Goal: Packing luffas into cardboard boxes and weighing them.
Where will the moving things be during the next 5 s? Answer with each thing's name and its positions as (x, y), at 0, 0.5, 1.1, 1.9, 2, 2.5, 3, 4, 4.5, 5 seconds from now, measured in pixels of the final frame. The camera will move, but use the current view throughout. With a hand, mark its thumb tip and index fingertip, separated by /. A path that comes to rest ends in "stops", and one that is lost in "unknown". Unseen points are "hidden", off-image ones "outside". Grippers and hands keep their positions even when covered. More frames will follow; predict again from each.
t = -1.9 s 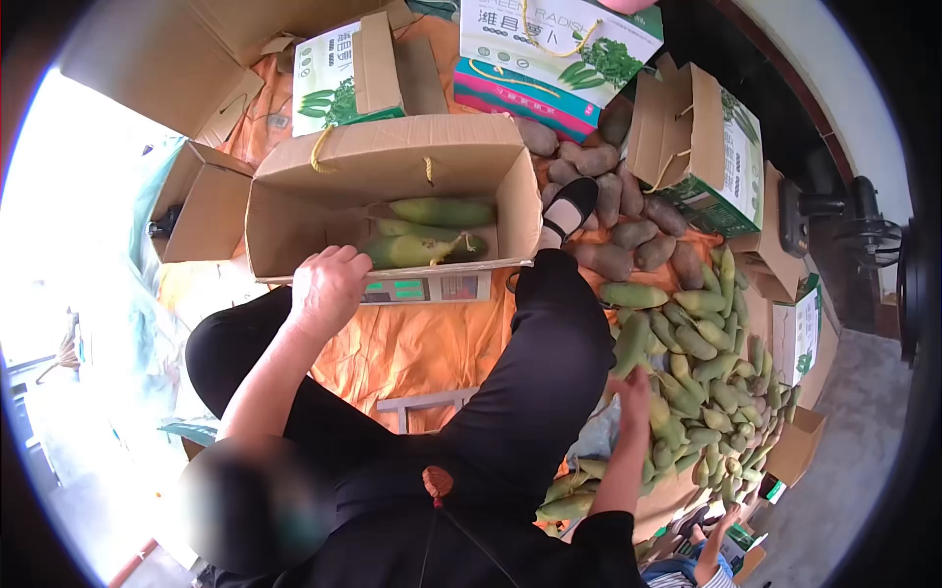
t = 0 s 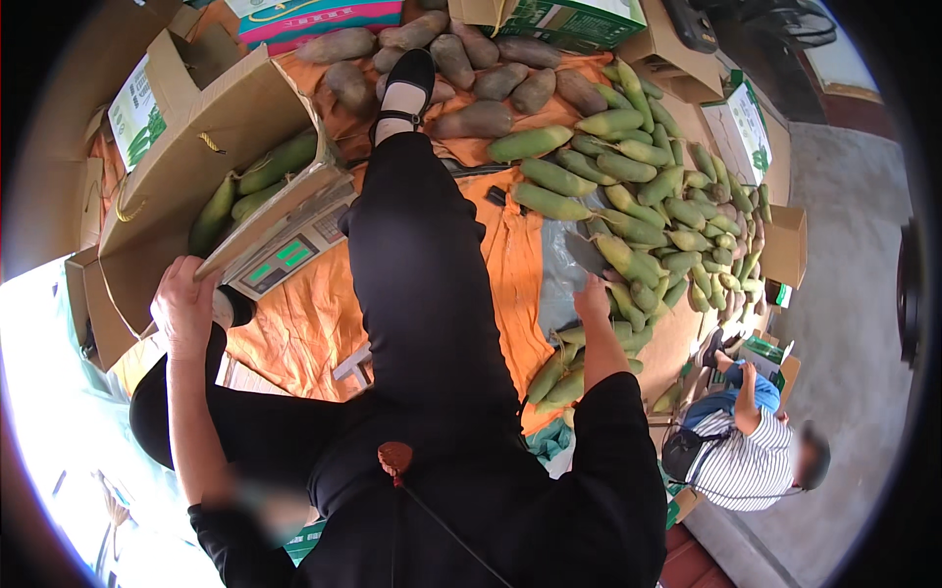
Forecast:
yellow-green tapered luffa: (615, 254) (615, 254) (610, 253) (139, 147) (140, 202) (218, 215) stops
left hand: (212, 272)/(200, 271) (216, 272)/(208, 271) (222, 282)/(214, 281) (227, 268)/(223, 273) (228, 269)/(224, 271) (229, 268)/(221, 268) (216, 267)/(203, 263) (208, 268)/(197, 264) (219, 270)/(208, 267) (230, 273)/(221, 270)
right hand: (574, 295)/(590, 276) (593, 295)/(598, 288) (640, 264)/(629, 273) unknown

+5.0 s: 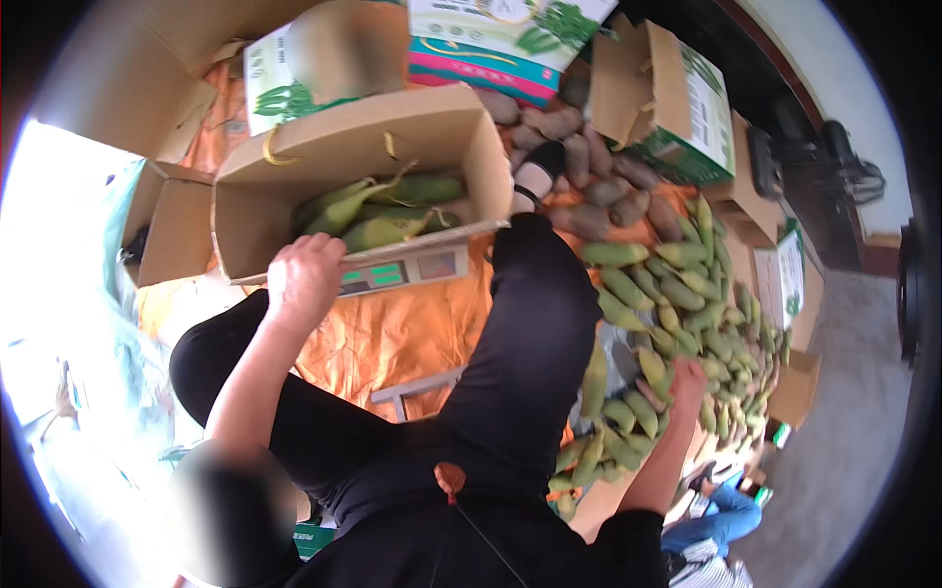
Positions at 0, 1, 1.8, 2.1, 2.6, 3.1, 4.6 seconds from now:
plump light green luffa: (593, 382) hidden (625, 229) (540, 70) (419, 203) stops
left hand: (341, 268)/(335, 262) (331, 265)/(323, 260) (340, 265)/(331, 262) (337, 266)/(328, 259) (326, 265)/(316, 254) (462, 436)/(461, 437) outside
right hand: (679, 359)/(672, 362) (526, 306)/(530, 314) (607, 241)/(636, 214) (506, 125)/(555, 43) (435, 171)/(450, 115) (609, 397)/(612, 399) (588, 426)/(592, 427)

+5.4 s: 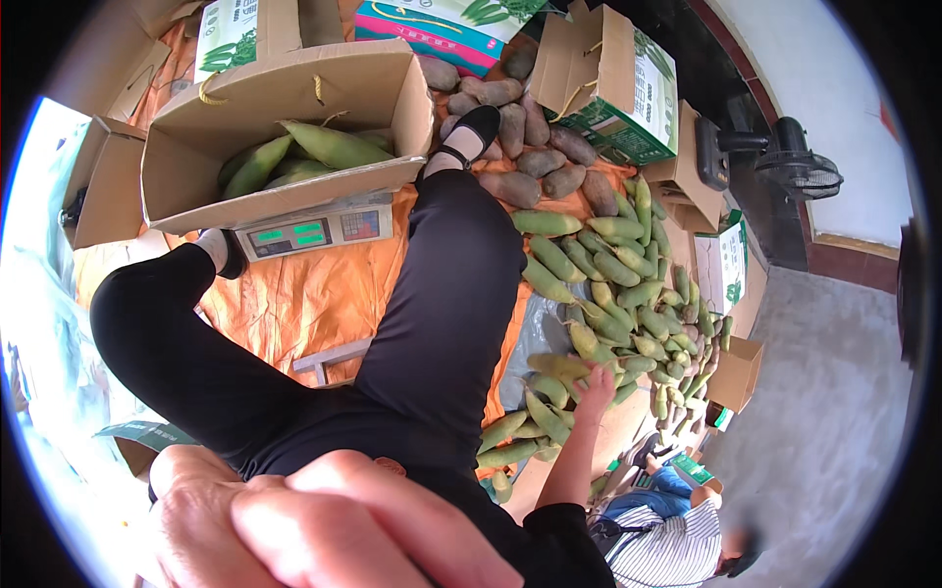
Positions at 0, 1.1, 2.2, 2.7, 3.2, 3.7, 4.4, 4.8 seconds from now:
slender green luffa: (559, 367) (301, 178) hidden hidden hidden hidden hidden hidden
curved green luffa: hidden hidden hidden (497, 420) (502, 423) (430, 382) (430, 382) hidden
long green luffa: hidden hidden (555, 418) (555, 418) (555, 418) (555, 418) (555, 428) (519, 387)
right hand: (601, 366)/(593, 361) (436, 109)/(433, 88) (482, 382)/(478, 381) (461, 394)/(460, 392) (484, 408)/(485, 405) (504, 390)/(512, 382) (498, 401)/(501, 396) (471, 368)/(466, 363)

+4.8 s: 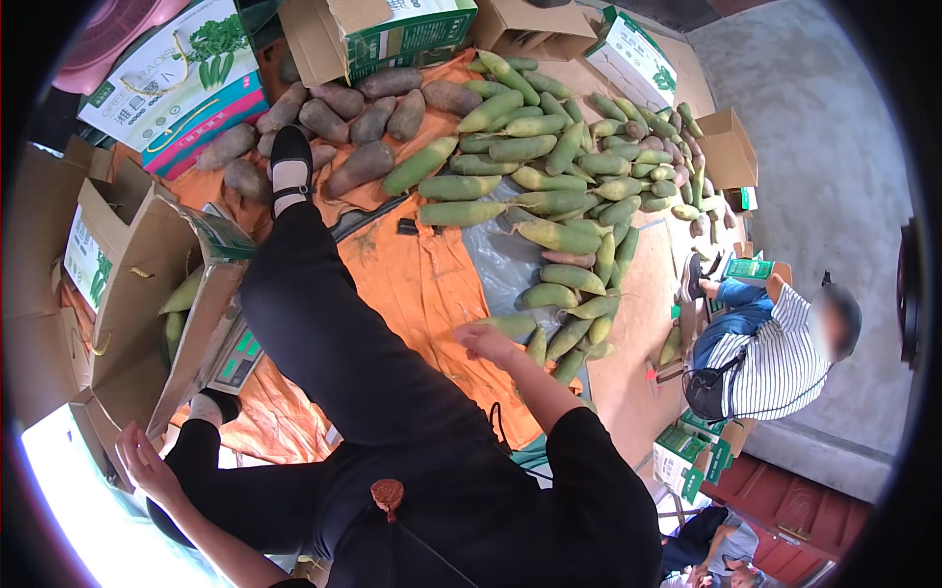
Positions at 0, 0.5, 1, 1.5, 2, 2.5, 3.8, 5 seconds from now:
long green luffa: (503, 328) (497, 330) (505, 327) (491, 328) (506, 326) (510, 313) (151, 343) (151, 343)
left hand: (135, 435)/(132, 427) (139, 439)/(135, 429) (147, 435)/(142, 426) (146, 441)/(141, 432) (145, 440)/(141, 433) (145, 443)/(127, 423) (144, 427)/(128, 410) (120, 437)/(110, 424)
right hand: (459, 338)/(453, 336) (438, 351)/(440, 340) (461, 337)/(457, 325) (489, 311)/(494, 298) (450, 332)/(457, 329) (496, 296)/(494, 301) (125, 307)/(128, 277) (468, 352)/(467, 353)

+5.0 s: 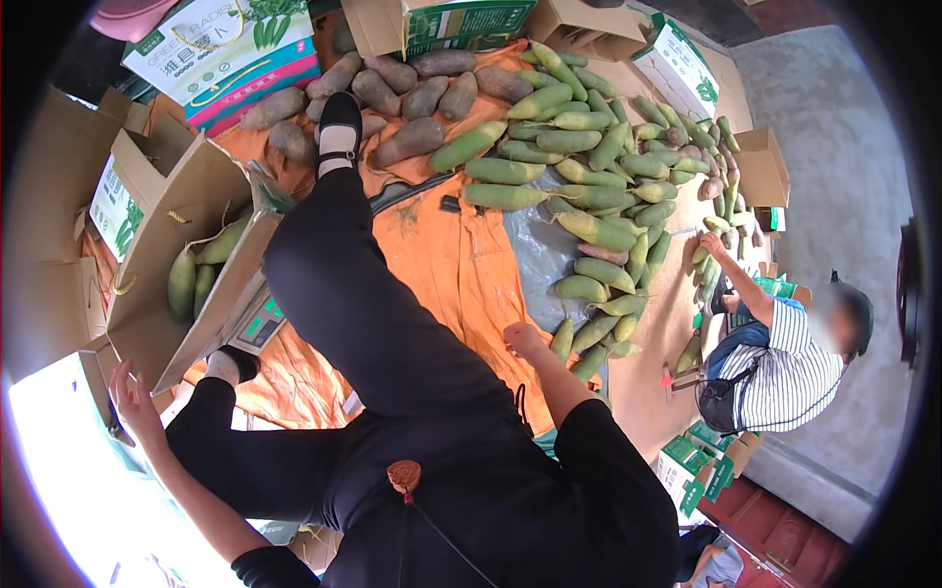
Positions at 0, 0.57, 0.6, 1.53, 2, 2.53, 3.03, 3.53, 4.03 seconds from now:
right hand: (504, 334)/(503, 336) (526, 324)/(524, 322) (525, 324)/(524, 322) (495, 328)/(495, 326) (505, 325)/(504, 323) (472, 327)/(470, 329) (493, 327)/(494, 323) (492, 308)/(492, 307) (575, 294)/(576, 299)

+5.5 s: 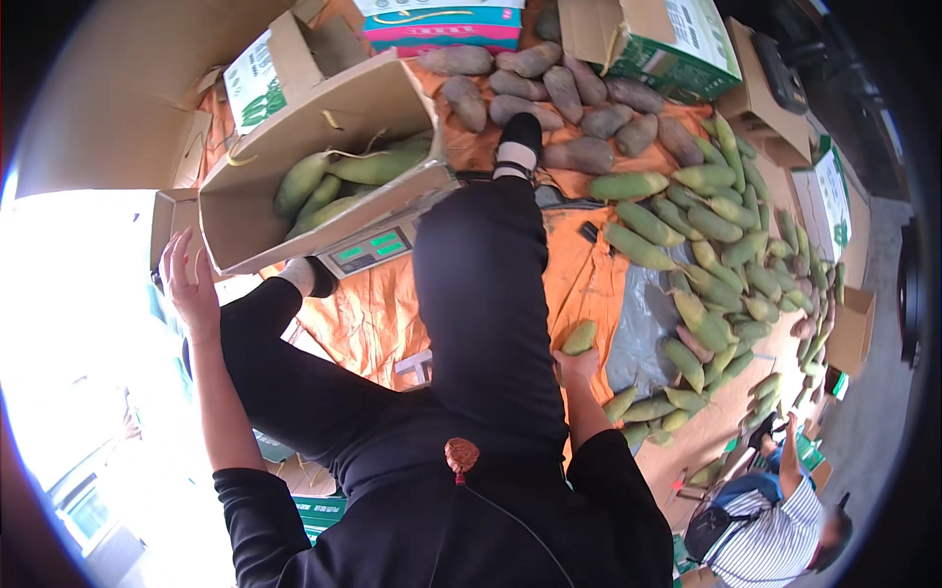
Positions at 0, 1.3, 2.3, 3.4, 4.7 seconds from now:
open cardboard box with yellow rope handles: (324, 165) (324, 165) (320, 167) (187, 199) (245, 404)
plump light green luffa: (377, 166) (377, 166) (377, 166) (223, 180) hidden
long green luffa: (300, 182) (300, 182) (300, 182) (176, 209) hidden
left hand: (198, 251)/(187, 230) (199, 233)/(186, 215) (220, 227)/(212, 222) (143, 267)/(151, 271) (130, 352)/(121, 332)
right hand: (555, 354)/(590, 347) (546, 90)/(562, 93) (416, 124)/(415, 116) (261, 82)/(301, 78) (309, 105)/(320, 104)

